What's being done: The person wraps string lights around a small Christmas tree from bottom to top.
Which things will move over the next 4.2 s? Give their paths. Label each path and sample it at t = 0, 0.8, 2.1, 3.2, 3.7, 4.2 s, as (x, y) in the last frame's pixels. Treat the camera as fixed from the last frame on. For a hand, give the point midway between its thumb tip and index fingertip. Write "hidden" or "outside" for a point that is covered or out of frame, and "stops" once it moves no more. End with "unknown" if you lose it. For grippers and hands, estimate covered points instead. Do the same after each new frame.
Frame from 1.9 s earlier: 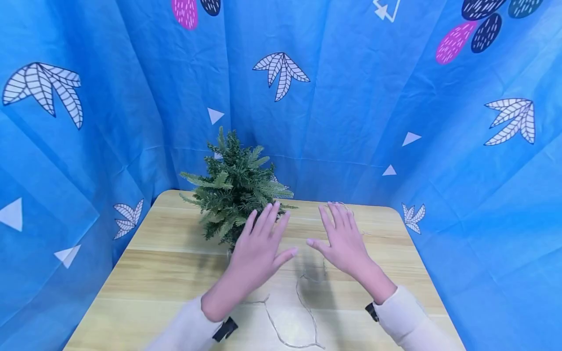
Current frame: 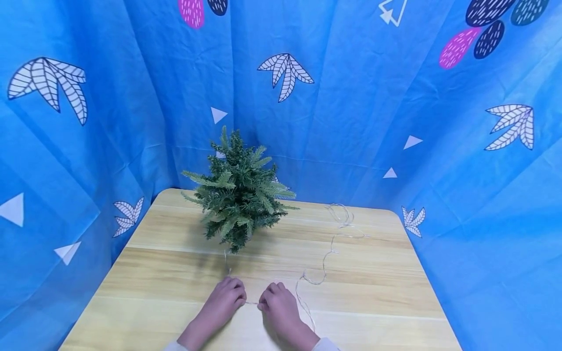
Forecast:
white string lights: (300, 297) (299, 298) (287, 274) (280, 263) (283, 257) (287, 252)
left hand: (242, 303) (237, 294) (200, 260) (193, 233) (195, 222) (206, 218)
right hand: (256, 306) (268, 283) (271, 261) (276, 252) (283, 247) (291, 237)

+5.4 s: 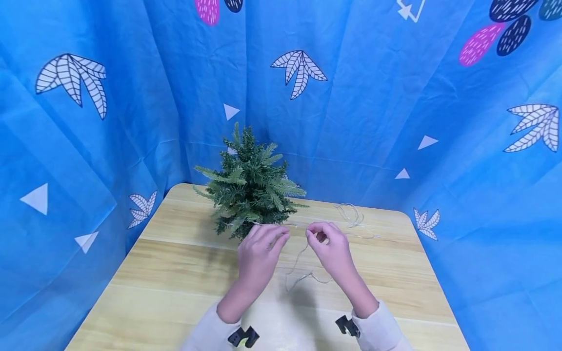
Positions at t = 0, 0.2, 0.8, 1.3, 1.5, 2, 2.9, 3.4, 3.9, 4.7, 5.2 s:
white string lights: (300, 252) (302, 252) (306, 252) (316, 226) (322, 221) (330, 215) (337, 209) (341, 205) (346, 206) (345, 194) (349, 191)
left hand: (285, 233) (292, 230) (296, 229) (288, 224) (287, 223) (286, 221) (283, 219) (283, 218) (285, 219) (298, 214) (339, 182)
right hand: (304, 234) (305, 234) (306, 234) (321, 227) (328, 223) (345, 213) (359, 204) (380, 193) (391, 188) (377, 168) (358, 168)

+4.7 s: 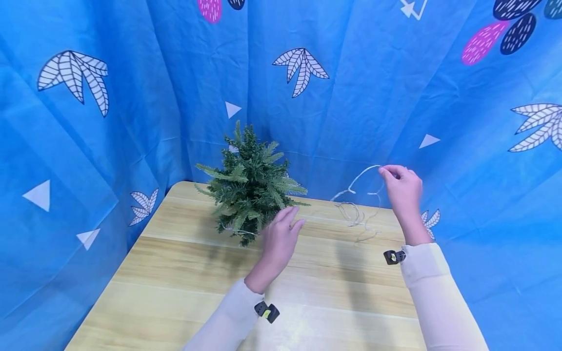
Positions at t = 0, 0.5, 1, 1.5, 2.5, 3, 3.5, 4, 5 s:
white string lights: (346, 193) (350, 190) (353, 192) (354, 187) (345, 163) (333, 156) (331, 158) (327, 169) (333, 193)
left hand: (299, 213) (340, 180) (353, 163) (352, 154) (333, 123) (313, 114) (299, 125) (290, 126) (341, 172)
right hand: (379, 167) (360, 167) (355, 166) (353, 167) (347, 174) (343, 185) (344, 182) (341, 176) (345, 170)

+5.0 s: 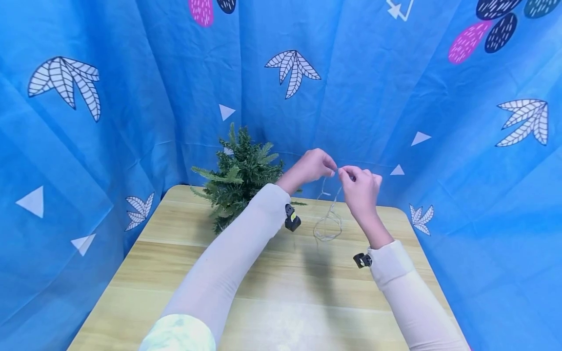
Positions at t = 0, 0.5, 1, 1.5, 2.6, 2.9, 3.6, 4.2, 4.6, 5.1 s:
white string lights: (325, 192) (334, 174) (353, 157) (339, 152) (300, 137) (287, 138) (269, 145) (266, 153) (262, 162) (262, 171)
left hand: (333, 171) (340, 149) (353, 125) (329, 107) (271, 78) (253, 75) (219, 88) (208, 101) (197, 106) (192, 111)
right hand: (337, 169) (341, 169) (351, 165) (343, 173) (325, 192) (319, 197) (314, 201) (312, 201) (313, 213) (316, 221)

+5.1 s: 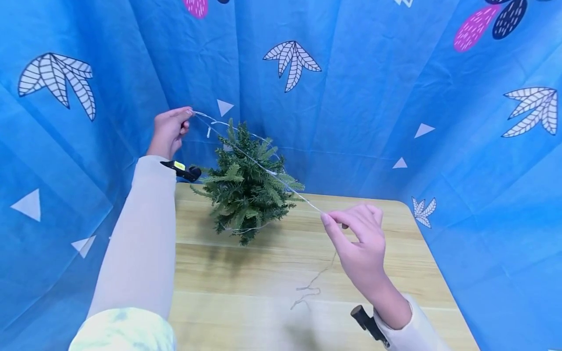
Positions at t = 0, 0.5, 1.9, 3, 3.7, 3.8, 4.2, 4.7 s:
white string lights: (262, 168) (250, 184) (213, 215) (260, 206) (247, 199) (249, 201) (250, 202) (279, 196)
left hand: (188, 108) (183, 112) (185, 142) (182, 150) (276, 212) (289, 214) (303, 212) (307, 192)
right hand: (320, 220) (298, 242) (240, 285) (320, 228) (307, 218) (307, 217) (308, 218) (315, 214)

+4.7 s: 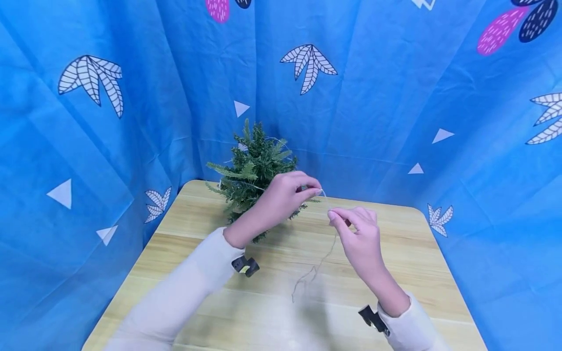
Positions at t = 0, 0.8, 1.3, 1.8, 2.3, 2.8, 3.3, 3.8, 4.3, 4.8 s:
white string lights: (290, 195) (294, 194) (292, 185) (295, 181) (296, 178) (291, 175) (290, 175) (289, 179) (292, 188) (284, 181)
left hand: (318, 193) (323, 168) (323, 146) (318, 151) (300, 140) (285, 130) (280, 127) (279, 131) (315, 177) (322, 211)
right hand: (325, 215) (337, 212) (334, 216) (325, 223) (318, 233) (316, 236) (317, 237) (320, 231) (323, 226) (324, 223)

